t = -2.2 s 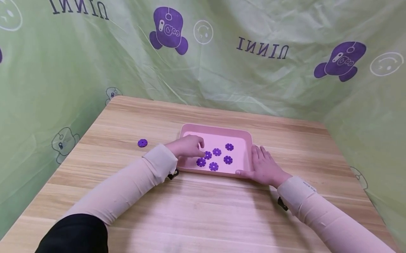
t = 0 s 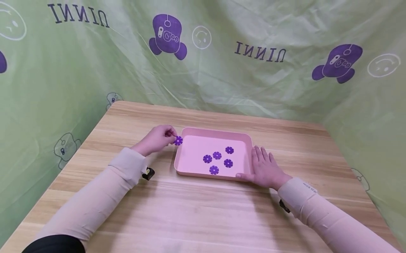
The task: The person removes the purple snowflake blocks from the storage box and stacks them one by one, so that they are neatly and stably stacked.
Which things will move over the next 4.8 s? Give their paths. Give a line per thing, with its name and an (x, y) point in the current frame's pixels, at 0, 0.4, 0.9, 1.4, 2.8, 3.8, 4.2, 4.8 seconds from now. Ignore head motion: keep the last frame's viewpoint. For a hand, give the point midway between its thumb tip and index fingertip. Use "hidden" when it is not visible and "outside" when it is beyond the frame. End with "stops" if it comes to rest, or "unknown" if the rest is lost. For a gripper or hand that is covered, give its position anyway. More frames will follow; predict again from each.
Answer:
purple snowflake block: (178, 141) (169, 136) (156, 135) (143, 139) (141, 146) stops
left hand: (175, 139) (164, 134) (152, 133) (138, 137) (136, 143) (136, 143) (137, 143) (146, 148)

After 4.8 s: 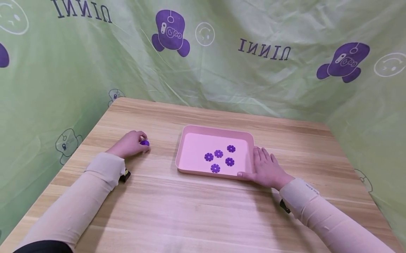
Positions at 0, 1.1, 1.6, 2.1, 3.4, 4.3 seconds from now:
left hand: (147, 145) (148, 144) (153, 130) (185, 128) (209, 158) (204, 151)

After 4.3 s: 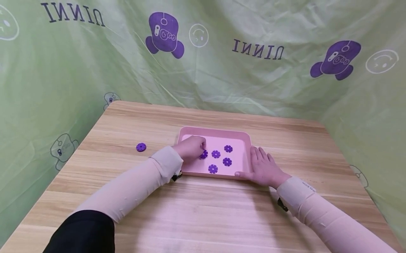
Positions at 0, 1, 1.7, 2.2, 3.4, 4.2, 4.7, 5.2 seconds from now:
purple snowflake block: (204, 154) (180, 139) (157, 133) (144, 136) (139, 145) stops
left hand: (201, 152) (176, 137) (153, 131) (140, 134) (133, 143) (134, 145) (135, 144) (144, 146)

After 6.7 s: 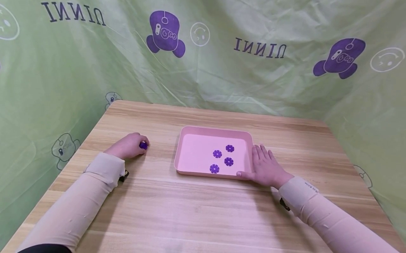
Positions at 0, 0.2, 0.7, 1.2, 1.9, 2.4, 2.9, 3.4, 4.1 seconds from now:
purple snowflake block: (214, 169) (214, 169) (214, 169) (214, 169) (214, 169) (216, 168) (215, 168) (213, 166) (197, 144)
left hand: (145, 149) (146, 149) (154, 137) (184, 131) (217, 161) (215, 169) (215, 167) (212, 163) (194, 142)

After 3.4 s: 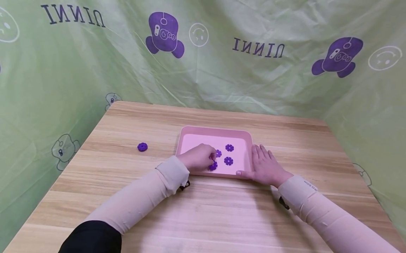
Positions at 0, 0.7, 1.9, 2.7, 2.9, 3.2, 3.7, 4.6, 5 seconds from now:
purple snowflake block: (213, 165) (197, 144) (155, 132) (140, 142) (140, 143) (140, 144) stops
left hand: (211, 163) (194, 142) (149, 131) (134, 141) stops

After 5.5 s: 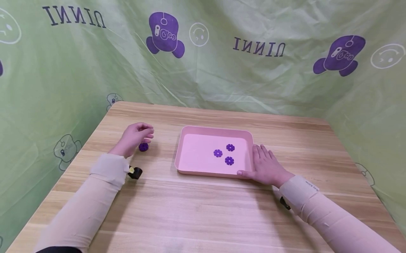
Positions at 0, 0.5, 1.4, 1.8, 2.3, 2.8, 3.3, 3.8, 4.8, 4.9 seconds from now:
purple snowflake block: (218, 153) (218, 153) (218, 153) (219, 153) (217, 154) (214, 148) (199, 138) (185, 134) (155, 129) (152, 129)
left hand: (152, 129) (186, 128) (218, 151) (218, 155) (217, 153) (212, 147) (196, 135) (181, 132) (150, 127) (147, 128)

